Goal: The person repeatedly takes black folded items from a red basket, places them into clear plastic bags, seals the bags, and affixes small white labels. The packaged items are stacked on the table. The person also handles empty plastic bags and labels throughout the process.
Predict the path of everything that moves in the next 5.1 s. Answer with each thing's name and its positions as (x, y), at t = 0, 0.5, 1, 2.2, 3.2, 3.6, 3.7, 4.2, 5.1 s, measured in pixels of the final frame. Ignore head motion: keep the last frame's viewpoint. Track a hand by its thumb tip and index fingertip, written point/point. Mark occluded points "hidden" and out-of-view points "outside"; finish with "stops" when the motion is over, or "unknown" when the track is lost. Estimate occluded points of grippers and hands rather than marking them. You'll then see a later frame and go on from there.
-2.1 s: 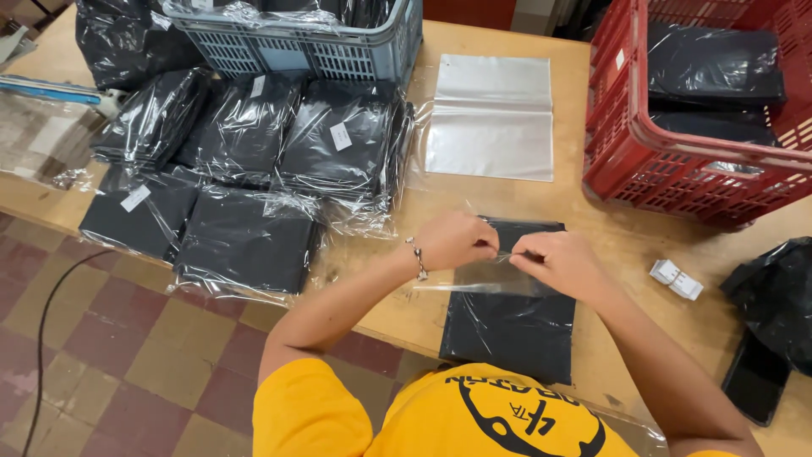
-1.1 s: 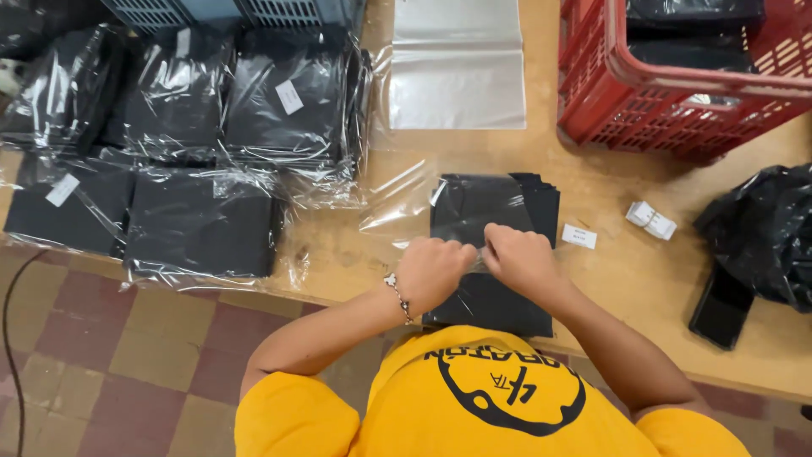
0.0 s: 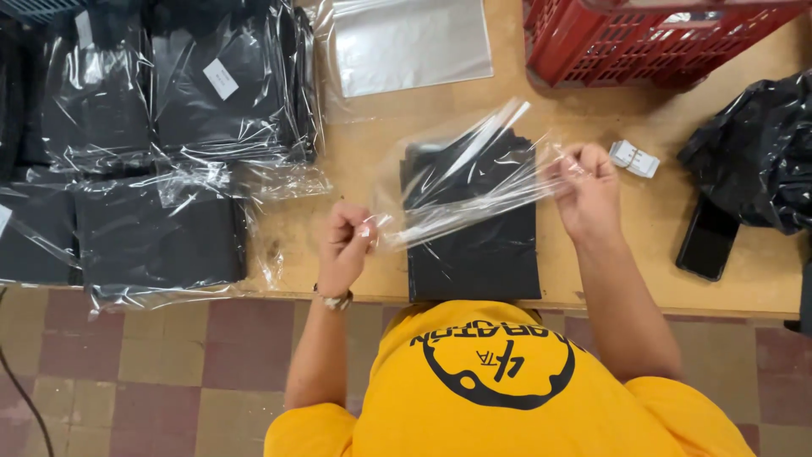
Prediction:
clear plastic bag: (463, 178) (462, 56) (450, 115) (454, 123) (462, 135) (456, 129) (456, 131) (458, 134) (455, 139)
left hand: (371, 221)/(363, 226) (357, 89)/(357, 93) (393, 158)/(392, 155) (398, 159)/(399, 166) (405, 182)/(400, 186) (394, 182)/(392, 182) (398, 185)/(393, 183) (401, 180)/(391, 182) (412, 175)/(416, 170)
right hand: (555, 158)/(590, 181) (554, 92)/(565, 97) (504, 137)/(505, 132) (509, 150)/(507, 156) (518, 141)/(534, 162) (517, 132)/(516, 144) (513, 135)/(506, 145) (511, 152)/(503, 159) (505, 174)/(498, 182)

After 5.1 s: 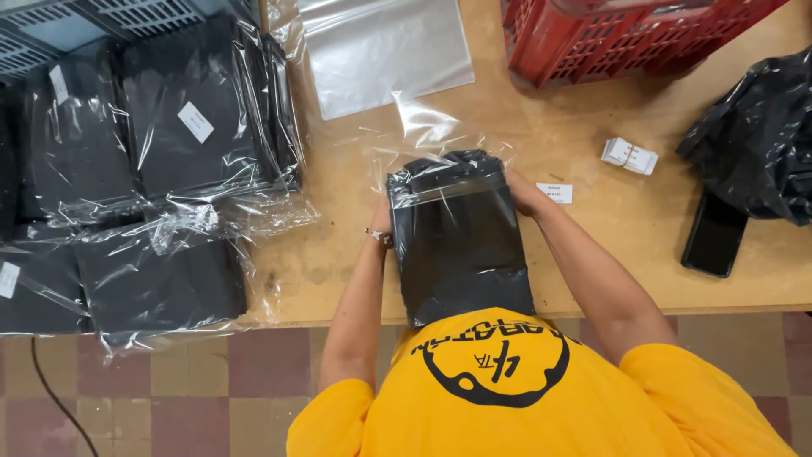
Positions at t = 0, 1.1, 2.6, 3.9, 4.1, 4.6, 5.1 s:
clear plastic bag: (441, 159) (442, 171) (441, 222) (417, 167) (422, 180) stops
stack of folded black bags: (459, 239) (455, 238) (444, 237) (416, 156) (420, 173) stops
small white label: (554, 193) (554, 193) (554, 193) (554, 193) (544, 206) (545, 197) (537, 285)
left hand: (401, 200)/(405, 194) (386, 226)/(387, 221) (400, 323)/(399, 320) (380, 269)/(374, 281) (400, 298)/(398, 299) (439, 268)/(432, 275) (455, 271)/(438, 280)
right hand: (496, 190)/(490, 198) (504, 191)/(505, 195) (521, 269)/(521, 264) (524, 187)/(534, 181) (533, 227)/(532, 195) (547, 206)/(561, 197) (542, 290)/(533, 270)

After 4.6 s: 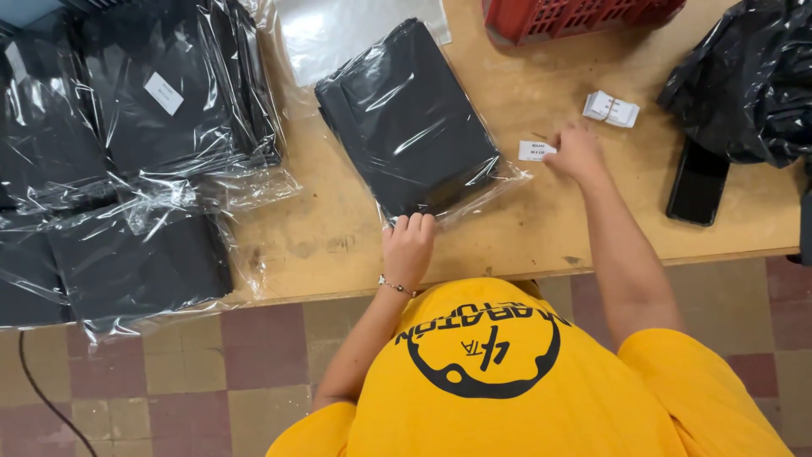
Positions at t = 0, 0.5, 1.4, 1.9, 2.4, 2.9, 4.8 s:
clear plastic bag: (410, 129) (411, 127) (416, 136) (433, 156) (434, 159) (441, 178) (145, 97)
stack of folded black bags: (407, 122) (408, 121) (410, 128) (426, 145) (429, 154) (438, 175) (139, 90)
small white label: (537, 151) (533, 233) (411, 119) (423, 136) (424, 145) (429, 159) (135, 85)
left hand: (433, 221)/(426, 228) (450, 219)/(433, 231) (421, 241)/(419, 245) (419, 279)/(420, 281) (405, 206)/(383, 216) (441, 229)/(419, 228) unknown
right hand: (539, 160)/(553, 151) (538, 237)/(528, 220) (446, 177)/(464, 130) (528, 249)/(522, 221) (474, 143)/(485, 132) (480, 172)/(480, 169) (186, 138)/(227, 95)

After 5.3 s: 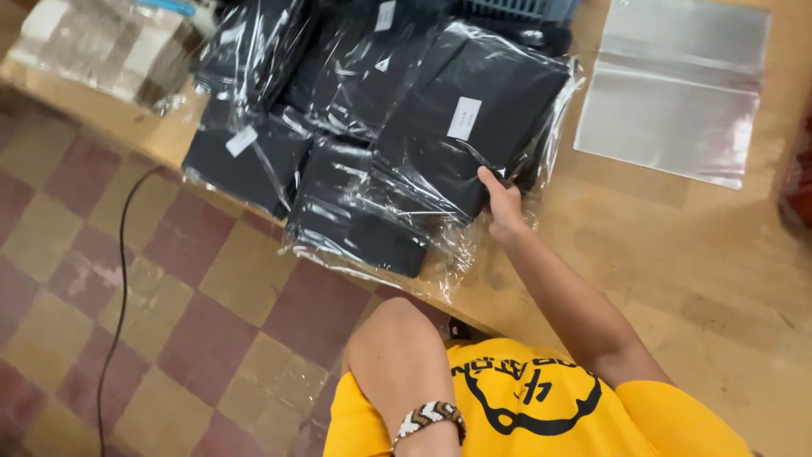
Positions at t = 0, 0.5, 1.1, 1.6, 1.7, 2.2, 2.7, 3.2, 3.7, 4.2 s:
clear plastic bag: (467, 133) (460, 162) (440, 290) outside outside (154, 408) (291, 144) (407, 100) (360, 84) (331, 61)
stack of folded black bags: (469, 124) (462, 155) (443, 284) outside outside (167, 405) (291, 157) (406, 107) (357, 89) (327, 62)
small white label: (464, 118) (460, 156) (466, 289) hidden hidden hidden (224, 182) (366, 78) (308, 57) (313, 60)
right hand: (474, 165)/(488, 176) (477, 206)/(471, 203) (483, 336)/(486, 332) outside (247, 455)/(198, 403) (140, 386)/(141, 369) (240, 122)/(257, 111) (366, 85)/(404, 63) (423, 332)/(443, 333) outside

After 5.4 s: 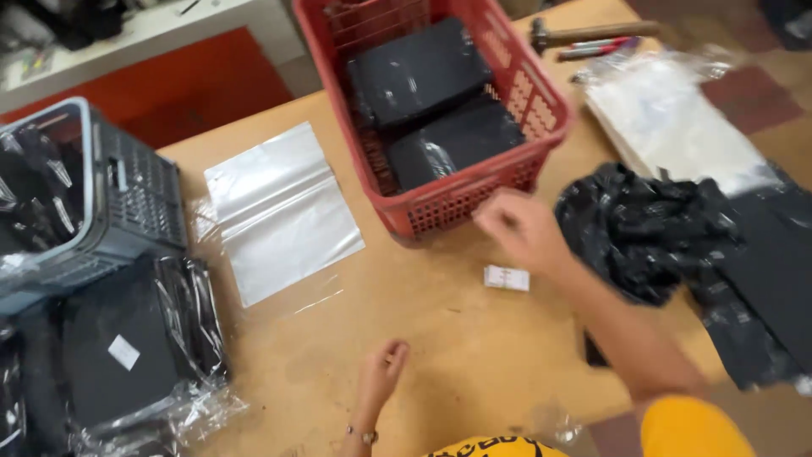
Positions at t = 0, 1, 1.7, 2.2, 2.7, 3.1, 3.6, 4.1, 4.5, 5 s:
thick stack of folded black bags: (454, 143) (461, 146) (455, 143) (429, 113) (384, 285) (357, 389) (418, 351) (429, 324) (425, 312) (444, 303)
left hand: (405, 349)/(408, 350) (365, 336)/(361, 344) (365, 336)/(361, 347) (366, 336)/(359, 346) (360, 350)/(387, 326) (240, 409)/(300, 383) (395, 335)/(395, 286) (407, 330)/(396, 307) (393, 398)/(383, 399) (332, 417)/(340, 422)
right hand: (480, 213)/(485, 227) (435, 195)/(406, 201) (427, 163)/(428, 165) (460, 58)/(453, 35) unknown

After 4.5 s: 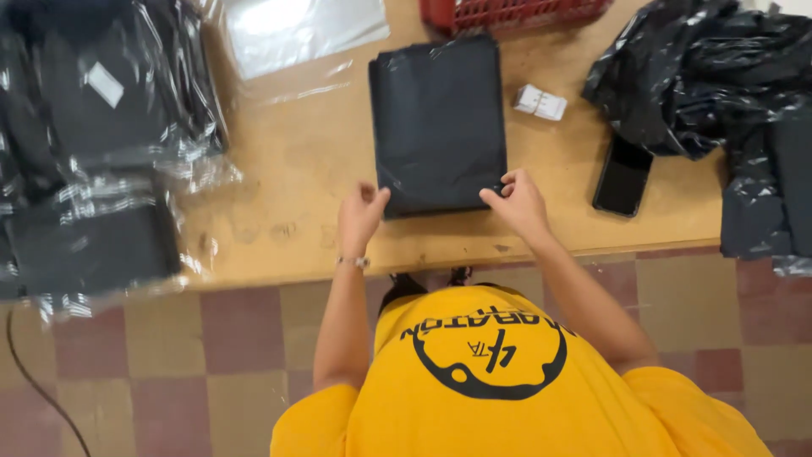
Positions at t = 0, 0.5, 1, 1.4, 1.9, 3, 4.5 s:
thick stack of folded black bags: (438, 127) (460, 124) stops
folded black bag bundle: hidden (399, 145) (305, 187) (313, 181) (307, 181) hidden hidden
folded black bag bundle: hidden hidden hidden hidden (412, 136) (282, 198) (271, 218)
left hand: (389, 194)/(378, 197) (327, 189)/(333, 201) (304, 236)/(285, 216) (300, 196)/(274, 174) (393, 198)/(385, 193) (276, 243)/(275, 248) (371, 272)/(346, 276)
right hand: (481, 193)/(505, 182) (437, 205)/(457, 186) (314, 260)/(307, 230) (330, 252)/(327, 224) (490, 181)/(512, 178) (359, 149)/(364, 141) (453, 158)/(457, 148)

